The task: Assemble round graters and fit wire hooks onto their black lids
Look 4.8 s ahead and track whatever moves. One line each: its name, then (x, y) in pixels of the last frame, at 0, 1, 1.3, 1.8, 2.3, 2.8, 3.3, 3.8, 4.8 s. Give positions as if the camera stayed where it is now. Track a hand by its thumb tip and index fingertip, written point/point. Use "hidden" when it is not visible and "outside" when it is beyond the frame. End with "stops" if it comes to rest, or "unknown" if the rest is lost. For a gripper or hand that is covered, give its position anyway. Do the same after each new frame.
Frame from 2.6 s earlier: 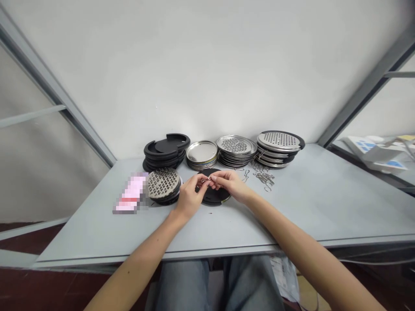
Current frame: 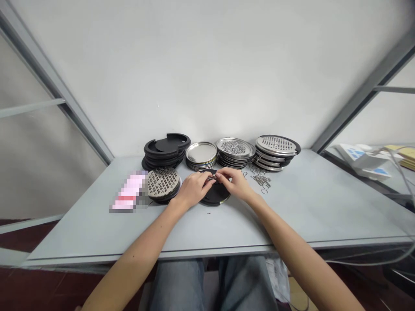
small wire hook: (214, 177) (224, 164) (224, 164) (217, 178) (215, 181) (217, 173) (215, 175) (216, 173) (218, 178)
left hand: (213, 181)/(214, 177) (220, 209)/(221, 199) (220, 197)/(220, 198) (213, 183)/(214, 184) (212, 182)/(214, 183) (214, 170)/(209, 172) (214, 177)/(221, 182) (220, 178)/(219, 181) (219, 181)/(213, 186)
right hand: (217, 175)/(215, 179) (230, 162)/(227, 166) (229, 162)/(227, 166) (220, 174)/(219, 181) (219, 177)/(217, 181) (220, 170)/(216, 174) (218, 173)/(213, 177) (219, 171)/(212, 173) (220, 177)/(217, 177)

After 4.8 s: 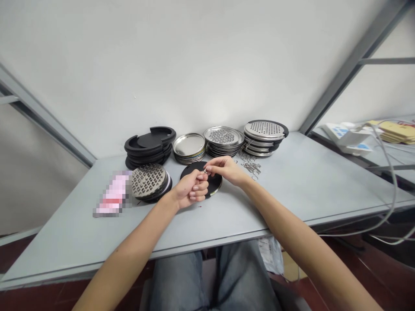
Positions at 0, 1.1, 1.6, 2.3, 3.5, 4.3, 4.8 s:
right hand: (207, 169)/(204, 169) (206, 170)/(206, 172) (205, 172)/(203, 172) (205, 174)/(204, 177) (205, 171)/(202, 172) (205, 173)/(200, 169) (204, 170)/(201, 168)

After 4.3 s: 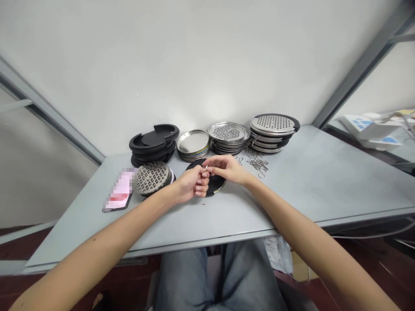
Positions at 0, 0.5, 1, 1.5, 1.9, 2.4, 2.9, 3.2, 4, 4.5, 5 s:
left hand: (207, 173)/(203, 176) (207, 170)/(202, 175) (206, 167)/(205, 172) (203, 167)/(203, 163) (206, 164)/(205, 167) (207, 173)/(204, 176) (206, 177)/(203, 178) (206, 178)/(202, 179) (203, 179)/(199, 181) stops
right hand: (208, 171)/(203, 166) (208, 168)/(204, 165) (209, 166)/(206, 160) (210, 163)/(207, 160) (211, 162)/(209, 158) (208, 167)/(204, 165) (209, 170)/(209, 177) (208, 172)/(210, 178) (207, 173)/(202, 177) stops

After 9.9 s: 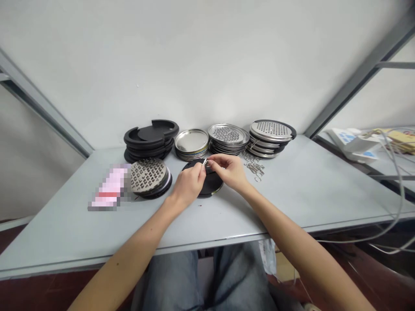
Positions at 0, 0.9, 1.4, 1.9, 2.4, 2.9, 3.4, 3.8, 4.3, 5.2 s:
small wire hook: (206, 162) (210, 162) (209, 165) (216, 159) (212, 157) (215, 161) (212, 169) (210, 171) (206, 171) (216, 156)
left hand: (204, 169)/(204, 177) (205, 161)/(209, 172) (208, 171)/(210, 170) (207, 170)/(209, 173) (199, 167)/(202, 166) (197, 168)/(199, 168) (201, 172)/(206, 160) (205, 173)/(209, 173) (202, 170)/(204, 170) (208, 184)/(206, 171)
right hand: (210, 162)/(207, 160) (213, 159)/(210, 161) (212, 160)/(209, 161) (221, 149)/(217, 152) (222, 150)/(214, 151) (219, 153)/(213, 152) (211, 167)/(206, 155) (209, 173)/(198, 165) (208, 171)/(200, 168) (218, 157)/(216, 157)

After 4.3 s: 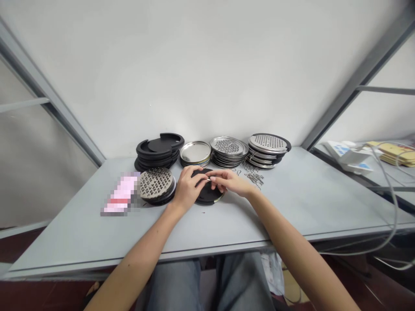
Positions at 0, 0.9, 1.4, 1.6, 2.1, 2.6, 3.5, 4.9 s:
round black grater lid: (206, 187) (206, 186) (206, 189) (206, 190) (211, 189) (214, 192) stops
small wire hook: (209, 179) (218, 166) (216, 169) (216, 168) (214, 171) (208, 172) stops
left hand: (206, 179)/(208, 178) (211, 191)/(209, 179) (215, 201)/(208, 183) (208, 213)/(208, 183) (229, 199)/(208, 185) (207, 180)/(208, 169) (208, 182)/(208, 170) (207, 183)/(209, 173)
right hand: (211, 179)/(203, 176) (220, 167)/(218, 166) (219, 171)/(215, 168) (219, 169)/(216, 168) (218, 172)/(214, 171) (213, 173)/(209, 172) (213, 173)/(207, 172) (213, 173)/(206, 176)

